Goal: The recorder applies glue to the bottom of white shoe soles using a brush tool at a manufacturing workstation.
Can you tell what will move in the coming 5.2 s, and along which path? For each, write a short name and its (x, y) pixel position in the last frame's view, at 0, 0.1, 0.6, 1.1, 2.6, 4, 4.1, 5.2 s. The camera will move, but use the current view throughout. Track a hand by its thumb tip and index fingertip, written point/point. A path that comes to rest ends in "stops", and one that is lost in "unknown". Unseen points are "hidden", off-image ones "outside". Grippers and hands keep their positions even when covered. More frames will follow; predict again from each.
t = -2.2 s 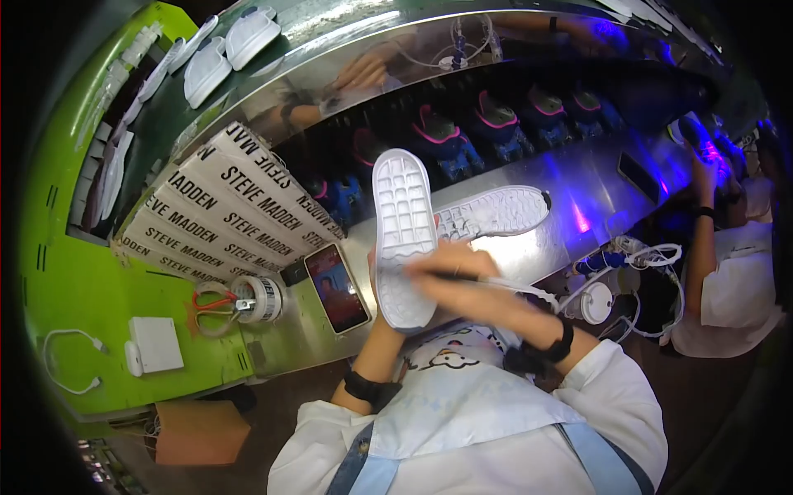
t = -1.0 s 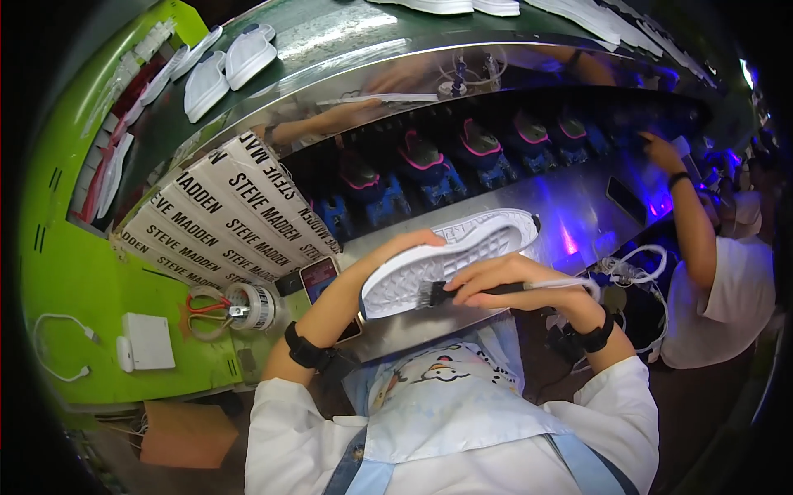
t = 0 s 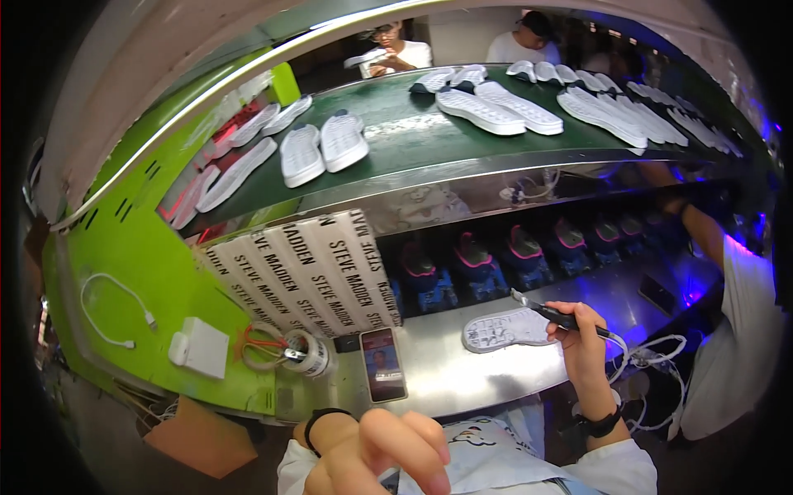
black glue brush with hose: (558, 317) (561, 319) (579, 314) (581, 310) (536, 357) (515, 367) (545, 367) (547, 358)
white sole with dark toe: (301, 156) (301, 156) (301, 156) (365, 138) (491, 345) (515, 336) (515, 334) (306, 167)
white sole with dark toe: (343, 140) (343, 140) (343, 140) (343, 140) (343, 140) (343, 140) (343, 140) (413, 305)
left hand: outside outside (271, 149)/(252, 160) (346, 158)/(332, 138) (472, 301)/(505, 318) (499, 345)/(513, 328) (515, 341)/(522, 333) (377, 319)/(417, 309)
right hand: (579, 306)/(559, 309) (584, 308)/(563, 311) (585, 320)/(582, 304) (582, 319)/(581, 300) (537, 375)/(525, 363) (511, 382)/(500, 378) (540, 378)/(531, 375) (530, 372)/(524, 354)

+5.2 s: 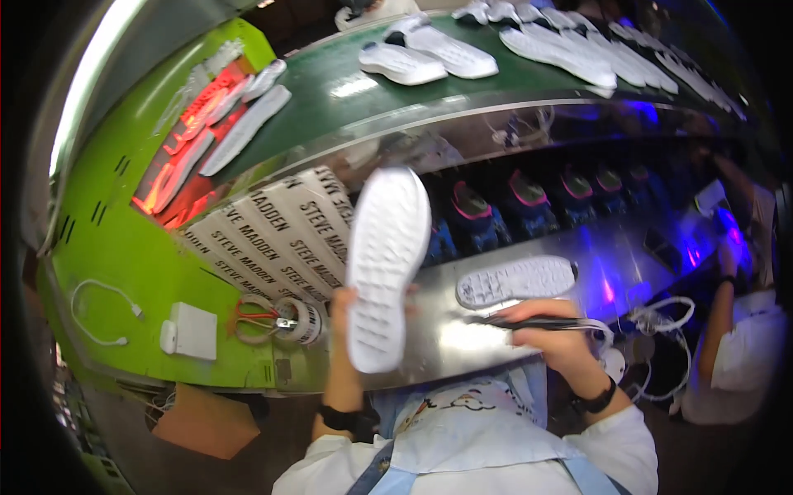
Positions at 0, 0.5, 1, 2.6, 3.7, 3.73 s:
black glue brush with hose: (533, 323) (453, 374) (487, 349) (508, 344) (571, 274) (572, 271)
white sole with dark toe: (385, 267) (440, 277) (475, 323) (503, 301) (237, 141) (237, 141)
white sole with dark toe: (401, 63) (401, 63) (401, 63) (401, 63) (342, 97) (339, 119)
left hand: (348, 286)/(391, 271) (407, 289)/(450, 280) (481, 296)/(489, 310) (494, 280)/(508, 295) (314, 117)/(313, 104) (320, 132)/(319, 113)
right hand: (515, 338)/(506, 318) (451, 365)/(442, 355) (478, 362)/(461, 356) (492, 350)/(486, 350) (566, 291)/(567, 266) (573, 287)/(573, 262)

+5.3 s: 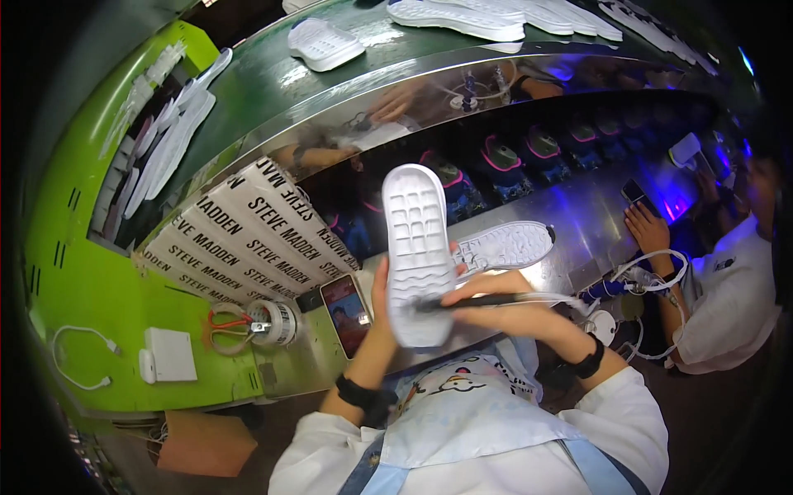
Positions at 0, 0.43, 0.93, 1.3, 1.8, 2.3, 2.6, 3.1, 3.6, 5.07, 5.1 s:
black glue brush with hose: (468, 301) (447, 294) (442, 323) (459, 318) (543, 257) (517, 266) (540, 236) (520, 230) (465, 293) (441, 323) (438, 335)
white sole with dark toe: (418, 254) (411, 259) (418, 237) (463, 267) (442, 268) (170, 153) stops
white sole with dark toe: (325, 43) (325, 43) (325, 43) (325, 43) (325, 43) (266, 64) (302, 47) (268, 208) (421, 282) (409, 249) (407, 248)
left hand: (382, 254)/(435, 235) (380, 259)/(424, 236) (393, 235)/(446, 230) (439, 244)/(469, 257) (428, 253)/(448, 268) (264, 67)/(233, 68) (266, 54)/(258, 82) (225, 232)/(257, 204) (384, 289)/(427, 282) (379, 258)/(427, 231) (377, 256)/(430, 227)
right hand: (463, 319)/(450, 302) (432, 304)/(425, 287) (435, 323)/(426, 328) (450, 333)/(444, 334) (535, 260)/(525, 257) (509, 287)/(509, 263) (536, 247)/(531, 224) (532, 235)/(519, 220) (448, 301)/(443, 287) (436, 322)/(424, 310) (432, 335)/(418, 324)

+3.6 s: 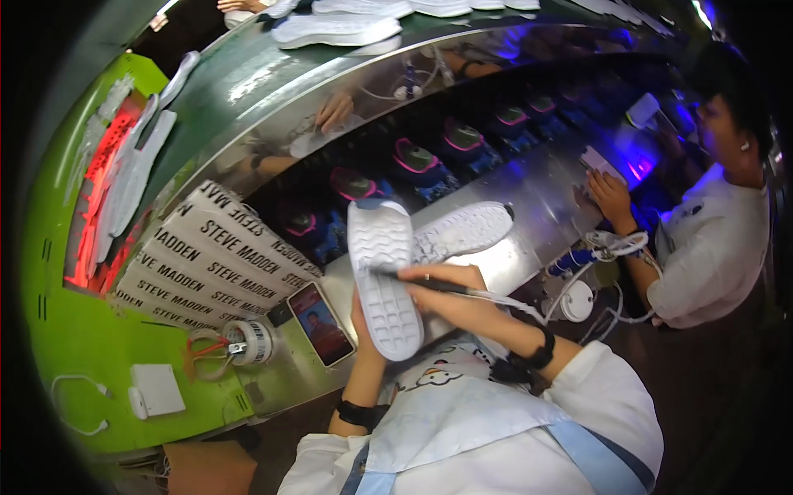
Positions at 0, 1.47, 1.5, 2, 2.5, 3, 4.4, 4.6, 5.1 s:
black glue brush with hose: (429, 283) (406, 316) (405, 329) (405, 319) (409, 302) (424, 308) (430, 327) (430, 322) (463, 300)
white sole with dark toe: (384, 278) (367, 247) (364, 246) (346, 231) (347, 238) (364, 239) (412, 230) (422, 237) (438, 269)
left hand: (351, 291)/(392, 278) (340, 260)/(384, 227) (337, 258)/(386, 223) (313, 251)/(382, 215) (314, 253)/(398, 239) (350, 250)/(403, 248) (369, 224)/(431, 223) (379, 230)/(427, 238) (433, 249)/(442, 258)
right hand: (412, 293)/(406, 280) (401, 316)/(386, 305) (399, 329)/(383, 320) (393, 322)/(381, 318) (413, 290)/(398, 300) (415, 300)/(402, 311) (425, 338)/(415, 331) (430, 340)/(418, 332) (452, 318)/(441, 313)

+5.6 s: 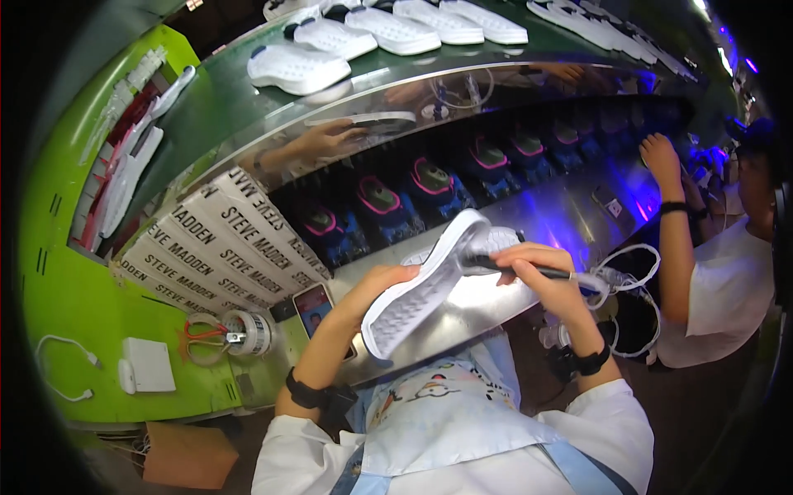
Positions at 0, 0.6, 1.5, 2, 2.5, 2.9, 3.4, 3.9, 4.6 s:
black glue brush with hose: (520, 266) (487, 277) (409, 349) (440, 334) (437, 264) (401, 339) (434, 313) (463, 311) (487, 273)
white sole with dark toe: (425, 283) (147, 164) stops
white sole with dark toe: (297, 69) (278, 77) (372, 264) (425, 313) (393, 268) (382, 254) (430, 253) (436, 279) (150, 157)
white sole with dark toe: (332, 37) (332, 37) (332, 37) (332, 37) (332, 37) (332, 37) (332, 37) (332, 37) (260, 70)
left hand: (414, 266)/(429, 279) (260, 80)/(255, 93) (343, 277)/(388, 266) (435, 288)/(441, 302) (358, 282)/(401, 262) (358, 258)/(413, 245) (380, 243)/(427, 247) (419, 254)/(436, 270) (261, 63)/(220, 78)
right hand: (514, 265)/(501, 265) (483, 295)/(481, 269) (406, 360)/(391, 349) (440, 343)/(419, 341) (423, 270)/(419, 247) (399, 329)/(389, 336) (421, 322)/(411, 322) (457, 327)/(448, 323) (479, 291)/(479, 270)

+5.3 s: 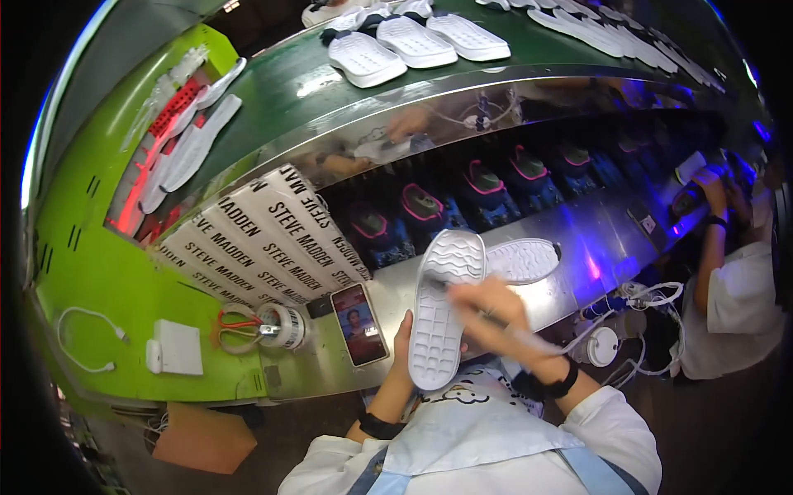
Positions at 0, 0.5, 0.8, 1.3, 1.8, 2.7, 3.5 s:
black glue brush with hose: (477, 309) (450, 349) (475, 350) (486, 286) (457, 325) (491, 329) (473, 304)
white sole with dark toe: (444, 309) (435, 258) (464, 314) (442, 280) (430, 257) (484, 282) (456, 237)
left hand: (403, 313)/(445, 303) (392, 265)/(440, 268) (468, 287)/(478, 304) (405, 289)/(455, 271) (397, 258)/(448, 242) (467, 264)/(481, 273) (420, 222)/(473, 215)
right hand: (463, 312)/(457, 295) (446, 358)/(428, 351) (473, 366)/(455, 362) (467, 306)/(457, 289) (439, 341)/(428, 331) (474, 341)/(468, 342) (461, 298)/(452, 307)

